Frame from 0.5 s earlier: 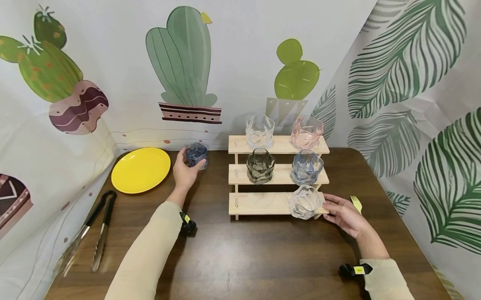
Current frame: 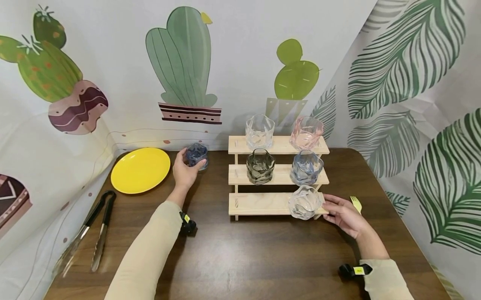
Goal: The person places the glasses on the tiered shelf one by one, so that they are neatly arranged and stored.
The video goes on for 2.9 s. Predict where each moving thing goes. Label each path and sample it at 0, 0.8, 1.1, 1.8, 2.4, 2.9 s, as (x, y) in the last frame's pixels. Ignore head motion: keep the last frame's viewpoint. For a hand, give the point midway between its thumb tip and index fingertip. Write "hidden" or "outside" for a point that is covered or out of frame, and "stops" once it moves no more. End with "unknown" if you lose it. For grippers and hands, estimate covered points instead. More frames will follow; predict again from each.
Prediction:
dark blue glass: (196, 156) (197, 161) (199, 167) (223, 197) (254, 202) (260, 199)
left hand: (195, 154) (196, 159) (198, 166) (223, 198) (255, 203) (261, 200)

